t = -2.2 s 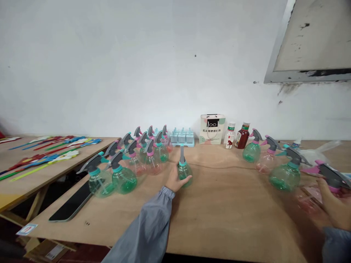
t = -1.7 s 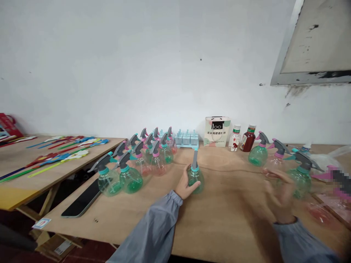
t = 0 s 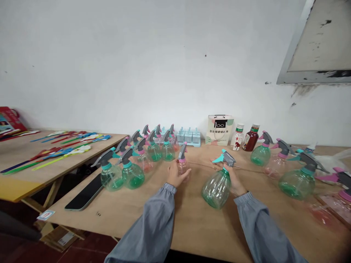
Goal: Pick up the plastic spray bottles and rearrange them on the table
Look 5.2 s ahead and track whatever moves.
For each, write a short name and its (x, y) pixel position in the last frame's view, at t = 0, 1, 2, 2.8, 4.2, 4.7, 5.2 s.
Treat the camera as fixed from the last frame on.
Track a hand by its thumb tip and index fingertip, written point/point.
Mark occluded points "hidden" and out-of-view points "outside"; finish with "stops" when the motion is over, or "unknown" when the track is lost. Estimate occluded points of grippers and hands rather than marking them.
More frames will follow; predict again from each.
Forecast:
green spray bottle: (219, 183) (216, 181) (240, 166) hidden (244, 150) stops
pink spray bottle: (182, 164) (182, 164) (182, 165) (184, 167) (212, 180) (220, 184) (217, 181)
green spray bottle: (168, 149) (168, 149) (168, 149) (168, 149) (167, 146) (179, 162) (186, 167)
left hand: (189, 170)/(180, 159) (189, 170)/(182, 159) (189, 170)/(182, 160) (190, 171)/(183, 162) (172, 148)/(163, 142) (184, 167)/(175, 156) (190, 174)/(182, 160)
right hand: (223, 164)/(217, 162) (222, 163)/(219, 162) (234, 169)/(250, 159) unknown

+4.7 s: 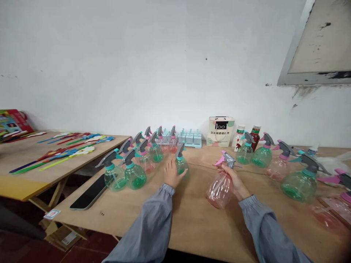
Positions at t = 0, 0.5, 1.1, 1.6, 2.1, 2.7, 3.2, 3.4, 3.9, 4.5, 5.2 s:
pink spray bottle: (221, 185) (218, 182) (216, 185) (216, 183) (217, 181) (253, 171) (259, 167) (260, 166) (259, 162) (258, 160) (255, 160)
green spray bottle: (180, 163) (187, 168) (187, 168) (187, 168) (187, 168) (187, 169) (187, 169) (187, 169) (187, 169) (187, 169) (210, 184)
left hand: (185, 168)/(176, 157) (191, 175)/(183, 161) (190, 175)/(182, 161) (191, 176)/(183, 161) (191, 176)/(183, 161) (190, 176)/(183, 161) (190, 176)/(182, 161) (190, 176)/(183, 161) (190, 176)/(183, 161) (190, 175)/(183, 161) (187, 161)/(183, 153)
right hand: (221, 164)/(219, 165) (221, 164)/(219, 164) (217, 167)/(216, 166) (218, 166)/(216, 163) (222, 164)/(219, 166) (253, 155)/(255, 155) unknown

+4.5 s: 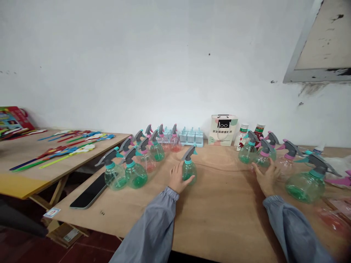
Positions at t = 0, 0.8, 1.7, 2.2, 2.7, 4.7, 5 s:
green spray bottle: (189, 168) (213, 184) (222, 190) (218, 189) (219, 189) (277, 178) (276, 178)
pink spray bottle: (175, 141) (175, 141) (183, 159) (187, 170) stops
left hand: (192, 175)/(185, 160) (189, 160)/(184, 152) (187, 162)/(182, 151) (190, 175)/(184, 162) stops
right hand: (253, 163)/(270, 158) (209, 175)/(214, 162) (220, 168)/(215, 166) (220, 168)/(217, 168) (221, 170)/(218, 167) (278, 163)/(278, 161) (278, 163)/(277, 162)

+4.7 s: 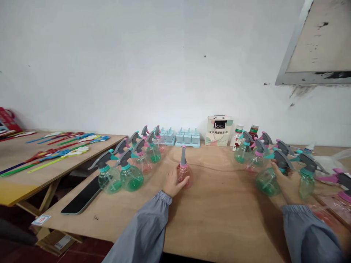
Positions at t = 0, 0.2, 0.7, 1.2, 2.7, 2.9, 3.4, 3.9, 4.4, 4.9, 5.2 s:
pink spray bottle: (184, 172) (184, 172) (184, 172) (194, 176) hidden (214, 186) (215, 188) (215, 184) (219, 185) (292, 200) (299, 202)
green spray bottle: (131, 175) (131, 175) (131, 175) (131, 175) (176, 171) stops
left hand: (187, 177)/(181, 164) (187, 177)/(181, 164) (187, 177)/(181, 164) (196, 185)/(192, 167) (182, 174)/(170, 163) stops
right hand: (272, 163)/(272, 161) (271, 162)/(271, 161) (268, 163)/(288, 158) (231, 174)/(237, 165) unknown

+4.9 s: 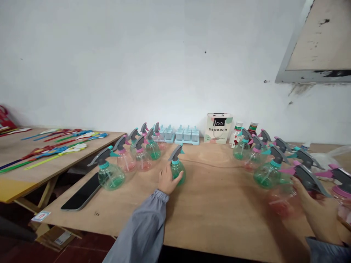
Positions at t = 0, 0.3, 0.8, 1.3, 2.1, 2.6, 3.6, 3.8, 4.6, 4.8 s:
green spray bottle: (177, 168) (177, 168) (178, 168) (190, 174) (208, 178) (212, 179) (210, 180) (208, 179) (219, 169) (224, 169)
pink spray bottle: (143, 157) (143, 157) (143, 157) (143, 157) (164, 161) (175, 163) stops
left hand: (180, 171)/(172, 160) (181, 170)/(172, 160) (181, 171)/(172, 159) (189, 180)/(185, 163) unknown
right hand: (293, 180)/(295, 175) (299, 179)/(305, 175) (294, 174)/(325, 171) (228, 176)/(230, 166) (207, 161)/(209, 161) (213, 161)/(213, 159) (213, 162)/(212, 158) (213, 162)/(212, 157) (218, 157)/(221, 154) (224, 156)/(226, 154)

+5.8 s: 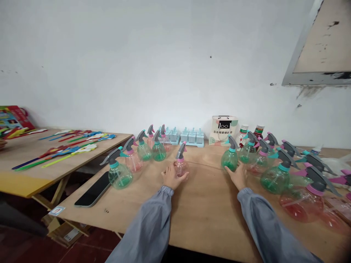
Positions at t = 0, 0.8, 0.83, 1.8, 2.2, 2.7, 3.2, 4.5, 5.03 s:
green spray bottle: (230, 158) (229, 149) stops
pink spray bottle: (180, 165) (182, 166) (183, 166) (207, 179) (214, 185) (220, 185) (219, 185) hidden (242, 172)
green spray bottle: (159, 149) (159, 149) (159, 149) (164, 157) (167, 159) (181, 171) stops
right hand: (226, 166)/(237, 162) (222, 158)/(233, 157) (220, 160)/(229, 158) (202, 170)/(201, 168) (207, 178)/(204, 169) (221, 165)/(220, 168) (222, 166)/(220, 167) unknown

